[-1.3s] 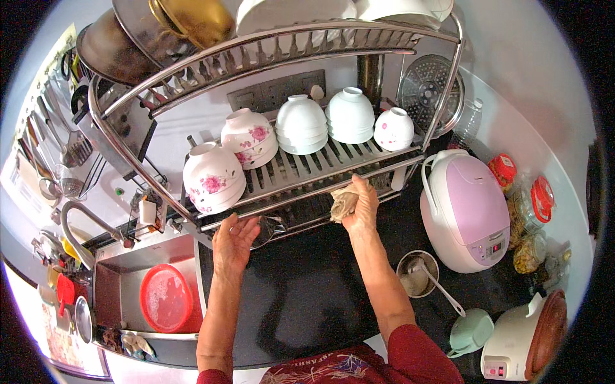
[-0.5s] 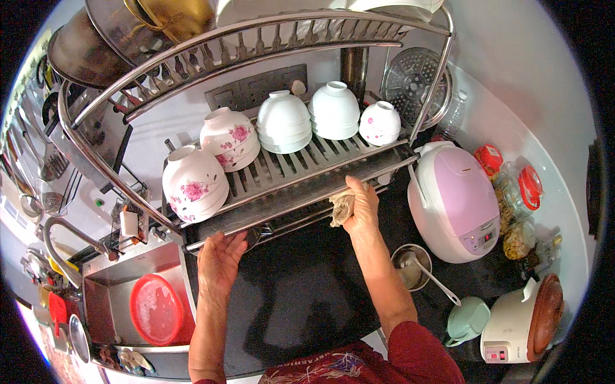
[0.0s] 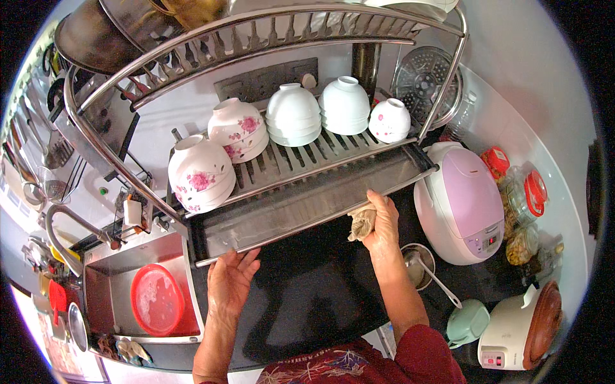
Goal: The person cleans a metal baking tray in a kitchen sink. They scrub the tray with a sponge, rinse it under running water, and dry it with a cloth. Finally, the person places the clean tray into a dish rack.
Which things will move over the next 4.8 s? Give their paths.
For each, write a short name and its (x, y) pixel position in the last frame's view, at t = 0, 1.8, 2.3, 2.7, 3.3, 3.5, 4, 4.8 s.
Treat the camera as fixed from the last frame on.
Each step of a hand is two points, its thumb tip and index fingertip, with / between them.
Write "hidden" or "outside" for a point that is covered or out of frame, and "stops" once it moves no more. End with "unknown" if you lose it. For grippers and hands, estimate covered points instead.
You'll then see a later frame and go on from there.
steel tray with black ends: (309, 200) (325, 242) (325, 250) (329, 260) (285, 298) (265, 319) (192, 369) outside
beige rag: (361, 222) (399, 275) (394, 291) (393, 302) (365, 336) (342, 361) outside (158, 377)
left hand: (227, 252)/(236, 242) (241, 298)/(239, 283) (238, 307)/(232, 292) (235, 322)/(233, 307) (194, 338)/(209, 330) (194, 354)/(197, 346) outside unknown
right hand: (371, 189)/(375, 189) (416, 242)/(409, 232) (412, 259)/(407, 242) (407, 272)/(407, 249) (385, 303)/(381, 291) (361, 333)/(359, 317) (267, 380)/(263, 373) (145, 357)/(145, 363)

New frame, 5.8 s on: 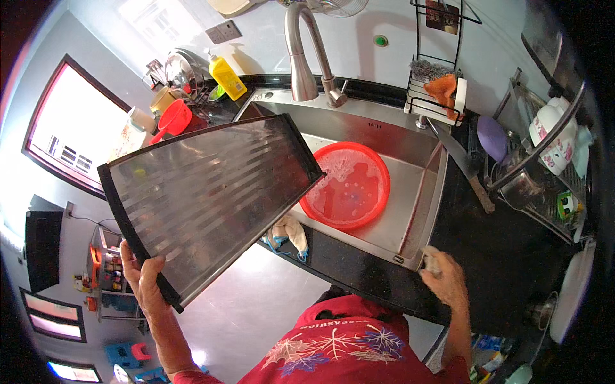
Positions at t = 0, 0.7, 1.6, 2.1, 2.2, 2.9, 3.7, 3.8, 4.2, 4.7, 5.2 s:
steel tray with black ends: (213, 200) (212, 189) (203, 173) (235, 178) (233, 182) (243, 193) (230, 201) (235, 201) (247, 201) (247, 216) (239, 216)
beige rag: (430, 261) (452, 283) stops
white cloth with blue trim: (287, 235) (287, 235) (273, 233) (339, 261) (354, 252) (465, 206) (464, 216) stops
orange scrubbing sponge: (442, 90) (442, 90) (442, 90) (442, 90) (442, 90) (442, 90) (442, 90) (442, 90) (437, 90) (363, 156) (365, 203)
left hand: (156, 260)/(140, 234) (154, 261)/(138, 234) (148, 229)/(134, 203) (160, 226)/(151, 204) (160, 234)/(153, 210) (171, 254)/(159, 228) (161, 262)/(150, 238) (165, 264)/(155, 242) (184, 273)/(175, 253) (182, 280)/(168, 258) (169, 281)/(155, 259)
right hand: (423, 276)/(430, 254) (331, 248)/(333, 234) (275, 241)/(269, 233) (337, 274)/(337, 257) (354, 263)/(358, 247) (464, 215)/(472, 203) (371, 151)/(373, 151) (420, 113)/(423, 109) (453, 89)/(452, 86) (377, 150)/(373, 143) (360, 208)/(360, 200)

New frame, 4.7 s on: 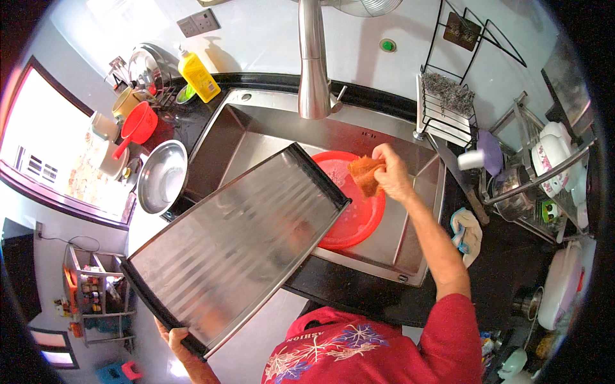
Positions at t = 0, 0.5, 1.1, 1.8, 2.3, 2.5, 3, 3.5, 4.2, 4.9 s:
steel tray with black ends: (236, 245) (225, 242) (230, 237) (233, 231) (229, 237) (230, 233) (246, 234) (250, 233) (264, 206) (267, 202)
orange scrubbing sponge: (365, 174) (354, 214) (355, 215) (355, 215) (351, 209) (350, 215) (211, 243) (310, 183) (336, 215) (226, 222)
white sponge block: (471, 160) (471, 160) (403, 191) (461, 107) (458, 118) stops
left hand: (179, 327)/(156, 303) (163, 329)/(141, 302) (159, 312)/(138, 285) (164, 308)/(139, 276) (160, 317)/(139, 278) (159, 309)/(140, 271) (180, 304)/(164, 270) (179, 301)/(169, 267) (180, 238)/(181, 208) (190, 216)/(178, 188)
right hand: (380, 168)/(376, 160) (349, 219)/(349, 210) (388, 204)/(391, 191) (455, 113)/(467, 99) (348, 223)/(346, 214) (348, 222)/(345, 215) (222, 261)/(212, 236) (298, 190)/(312, 176) (338, 206)/(336, 200) (242, 233)/(229, 211)

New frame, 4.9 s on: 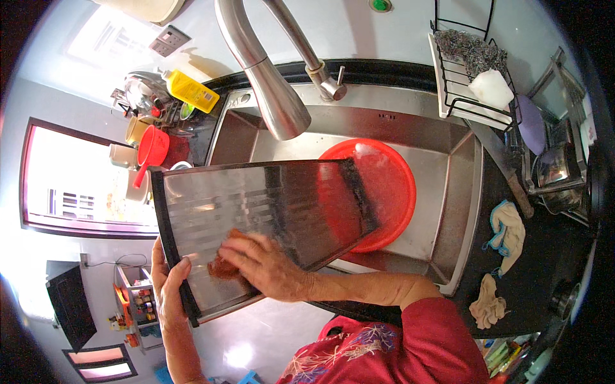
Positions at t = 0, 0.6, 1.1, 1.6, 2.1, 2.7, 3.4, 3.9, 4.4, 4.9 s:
steel tray with black ends: (267, 230) (255, 229) (240, 238) (231, 231) (226, 237) (247, 233) (238, 227) (245, 229) (221, 229) (242, 245)
orange scrubbing sponge: (227, 259) (349, 184) (188, 208) (362, 190) (231, 241) (333, 199) (205, 223) (320, 173) (326, 200) (272, 175)
left hand: (186, 265)/(174, 234) (189, 262)/(170, 229) (191, 260)/(174, 234) (186, 257)/(174, 230) (175, 245)/(175, 224) (178, 248)/(177, 231) (177, 245)/(174, 225) (186, 261)/(173, 229) (186, 245)/(174, 212) (198, 267)/(177, 225)
right hand: (248, 263)/(230, 246) (342, 189)/(346, 179) (208, 215)/(196, 200) (364, 189)/(362, 181) (235, 246)/(231, 237) (333, 198)/(333, 195) (224, 235)/(209, 223) (321, 174)/(320, 166) (327, 213)/(322, 205) (274, 189)/(277, 182)

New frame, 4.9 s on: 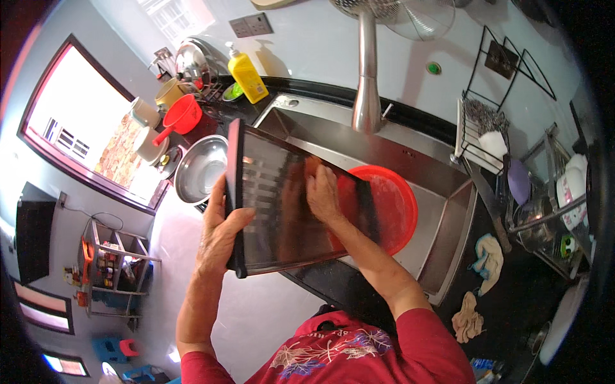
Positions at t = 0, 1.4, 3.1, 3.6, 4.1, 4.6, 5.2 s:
steel tray with black ends: (298, 204) (284, 241) (290, 244) (297, 234) (301, 236) (280, 236) (260, 230)
orange scrubbing sponge: (313, 168) (319, 218) hidden (229, 235) (340, 193) (374, 226) hidden
left hand: (252, 211)/(236, 172) (196, 280)/(191, 250) (224, 283)/(216, 245) (228, 263)/(220, 240) (227, 275)/(222, 244) (201, 295)/(180, 253) (194, 326)/(150, 284)
right hand: (311, 180)/(315, 175) (331, 220)/(330, 218) (329, 214)/(329, 205) (236, 251)/(228, 240) (343, 203)/(341, 195) (381, 230)/(378, 226) (364, 206)/(360, 191)

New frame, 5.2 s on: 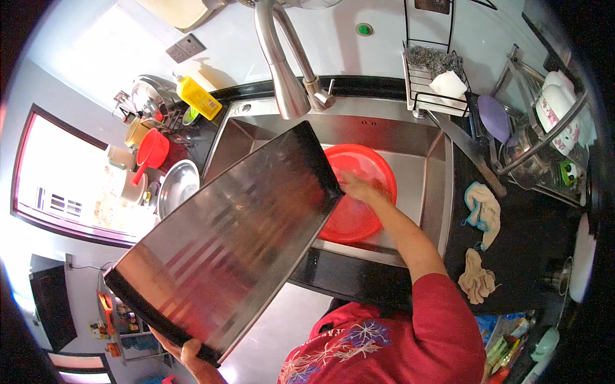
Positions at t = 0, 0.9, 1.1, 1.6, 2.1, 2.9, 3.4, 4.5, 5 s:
steel tray with black ends: (235, 238) (283, 240) (281, 234) (322, 254) (324, 262) (266, 264) (253, 252) (226, 236) (229, 239)
orange scrubbing sponge: hidden hidden hidden hidden hidden hidden hidden (357, 192) (317, 155)
left hand: (194, 340)/(150, 311) (240, 349)/(195, 337) (240, 345)/(202, 335) (258, 360)/(234, 354) (241, 362)/(236, 348) (174, 291)/(165, 291) (132, 288)/(137, 274) (138, 310)/(123, 286) (143, 312)/(134, 298)
right hand: (341, 188)/(333, 173) (339, 172)/(336, 162) (338, 171)/(337, 159) (351, 162)/(347, 156) (361, 163)/(357, 158) (368, 184)/(362, 177) (366, 179)/(357, 174) (368, 179)/(367, 183) (312, 168)/(316, 147)

